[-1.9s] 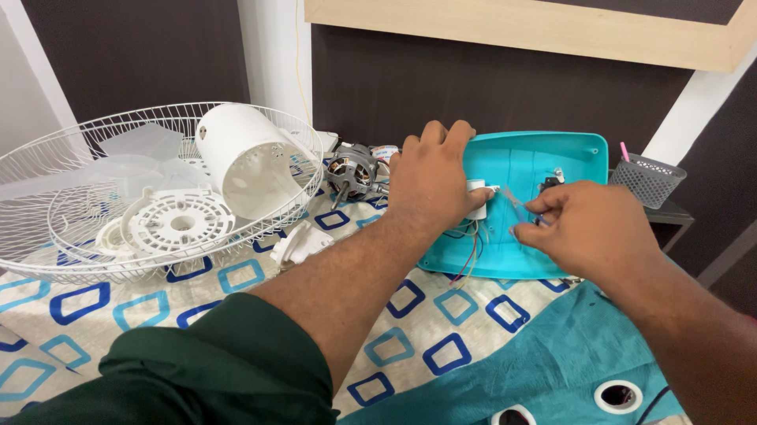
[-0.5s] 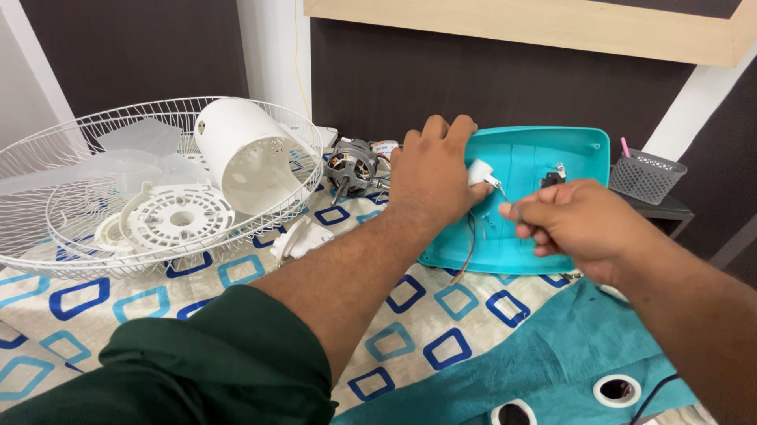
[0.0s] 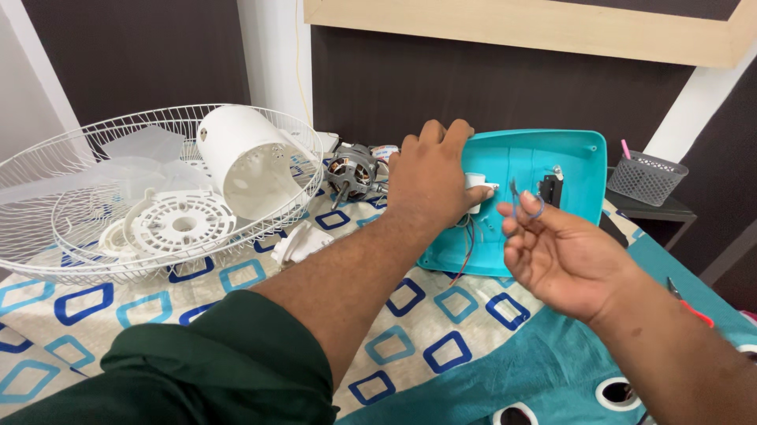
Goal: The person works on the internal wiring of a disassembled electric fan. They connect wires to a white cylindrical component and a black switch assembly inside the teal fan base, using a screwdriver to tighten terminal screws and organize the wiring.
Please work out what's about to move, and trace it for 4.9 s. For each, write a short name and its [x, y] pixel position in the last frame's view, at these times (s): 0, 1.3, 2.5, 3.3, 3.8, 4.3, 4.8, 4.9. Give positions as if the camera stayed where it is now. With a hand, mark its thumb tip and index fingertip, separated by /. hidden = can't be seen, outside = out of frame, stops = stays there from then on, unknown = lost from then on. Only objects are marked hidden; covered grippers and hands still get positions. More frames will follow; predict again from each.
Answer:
small blue-handled scissors: [524, 202] [520, 204] [505, 207] [505, 203] [514, 209] [513, 204] [517, 206] [519, 204]
white cylindrical capacitor: [475, 192] [476, 190] [479, 175] [474, 193] stops
left hand: [488, 198]/[469, 133] [487, 198]/[469, 133] [480, 178]/[469, 135] [478, 196]/[469, 138] stops
right hand: [526, 196]/[505, 209] [514, 236]/[532, 216] [495, 223]/[505, 242] [501, 208]/[490, 221] [503, 238]/[521, 225] [514, 234]/[526, 216] [522, 232]/[529, 217] [527, 231]/[529, 215]

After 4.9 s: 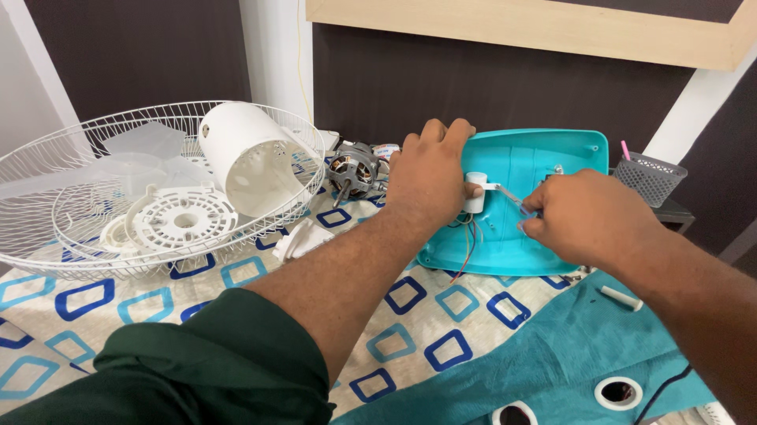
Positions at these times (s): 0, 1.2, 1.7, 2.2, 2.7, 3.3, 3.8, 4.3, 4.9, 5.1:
small blue-handled scissors: [518, 203] [516, 201] [522, 205] [517, 201] [524, 202] [521, 200] [519, 195] [519, 187] [522, 208] [517, 204]
right hand: [526, 231]/[528, 214] [518, 189]/[490, 201] [515, 237]/[541, 221] [515, 230]/[532, 211] [529, 228]/[538, 207] [534, 228]/[539, 210] [536, 223]/[543, 210] [518, 183]/[520, 198] [512, 235]/[536, 233] [518, 234]/[538, 217]

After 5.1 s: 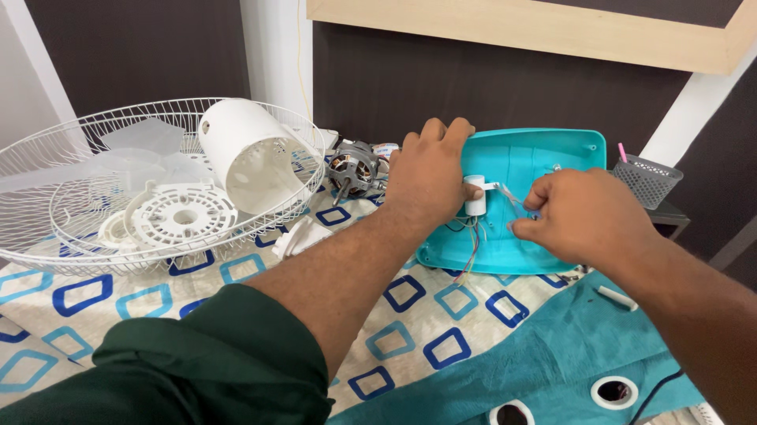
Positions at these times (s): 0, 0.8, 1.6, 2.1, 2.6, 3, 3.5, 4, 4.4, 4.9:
small blue-handled scissors: [515, 204] [516, 202] [512, 200] [519, 193] [511, 207] [514, 204] [516, 206] [509, 203] [507, 216] [485, 260]
left hand: [478, 200]/[469, 133] [479, 201]/[468, 135] [479, 201]/[471, 135] [478, 200]/[468, 133] [479, 197]/[469, 134] [478, 198]/[469, 134] [478, 201]/[469, 134] [479, 199]/[470, 134] [477, 202]/[468, 133] [483, 269]/[459, 243]
right hand: [515, 235]/[535, 218] [524, 231]/[534, 214] [514, 227]/[536, 227] [523, 181]/[509, 200] [508, 234]/[531, 222] [512, 232]/[533, 227] [517, 232]/[534, 225] [500, 210]/[516, 225] [508, 213]/[505, 232] [488, 256]/[470, 265]

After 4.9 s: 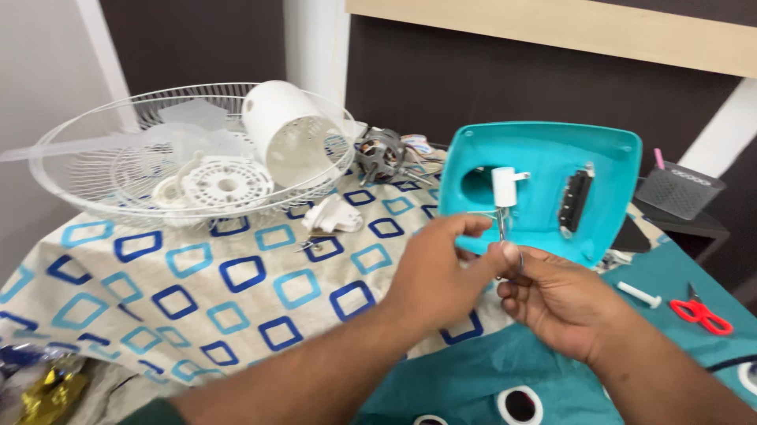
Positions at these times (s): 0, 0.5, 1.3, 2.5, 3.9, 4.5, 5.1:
small blue-handled scissors: [509, 254] [402, 255] [381, 259] [389, 267] stops
thin coloured capacitor wires: [502, 227] [502, 227] [502, 227] [502, 227] [538, 230] [531, 232] [540, 234]
left hand: [507, 253]/[485, 230] [411, 276]/[399, 256] [376, 265]/[372, 252] [468, 271]/[467, 244] [541, 242]/[542, 261] [559, 257]/[549, 275] [536, 246]/[537, 256]
right hand: [512, 246]/[494, 255] [403, 264]/[405, 272] [380, 262]/[378, 262] [493, 254]/[505, 254] [557, 239]/[553, 234] [552, 244]/[545, 233] [566, 258]/[566, 233]

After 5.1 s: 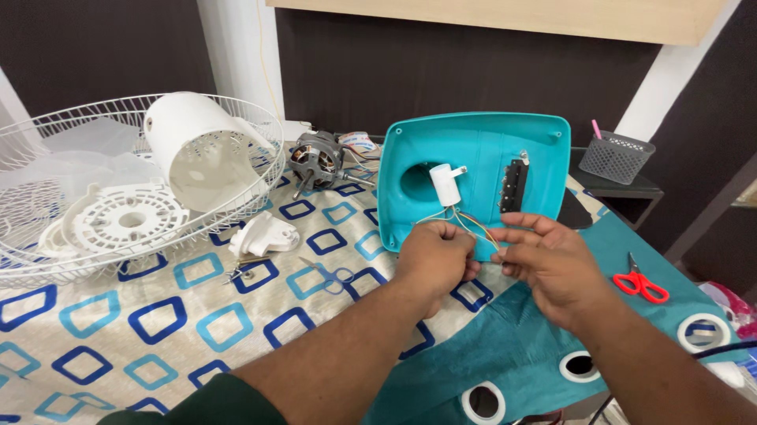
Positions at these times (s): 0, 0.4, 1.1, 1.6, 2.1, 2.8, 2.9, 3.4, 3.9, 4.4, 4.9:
thin coloured capacitor wires: [473, 226] [469, 233] [467, 230] [467, 235] [470, 239] [490, 234] [489, 236] [479, 247] [490, 240] stops
left hand: [473, 237]/[475, 247] [473, 236]/[479, 252] [472, 230]/[481, 243] [468, 228]/[472, 241] [468, 226]/[474, 243] [486, 235]/[490, 231] [485, 238]/[490, 232] [482, 241]/[481, 238] [489, 244]/[489, 240] [487, 243]/[486, 242] [484, 245]/[483, 241]
right hand: [503, 246]/[502, 219] [501, 242]/[490, 236] [481, 233]/[475, 240] [481, 237]/[476, 242] [500, 232]/[502, 246] [501, 230]/[493, 247] [499, 231]/[492, 247] [493, 255]/[489, 231] [499, 237]/[500, 246] [509, 232]/[500, 235] [494, 237]/[488, 252]

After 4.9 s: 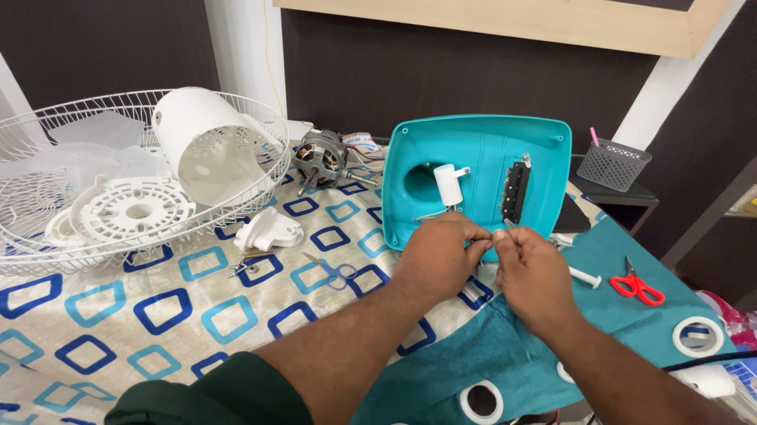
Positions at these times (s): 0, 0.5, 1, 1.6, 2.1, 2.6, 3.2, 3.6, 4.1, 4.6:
thin coloured capacitor wires: [490, 238] [484, 243] [491, 241] [472, 258] [474, 253] stops
left hand: [487, 244]/[486, 240] [486, 245]/[485, 242] [489, 246]/[488, 241] [502, 196]/[497, 189] [507, 189]/[502, 189] [505, 191]/[491, 165] [503, 193]/[490, 156] stops
right hand: [496, 236]/[490, 252] [519, 229]/[505, 237] [500, 229]/[493, 249] [531, 213]/[512, 235] [512, 194]/[506, 200] [517, 190]/[506, 197] stops

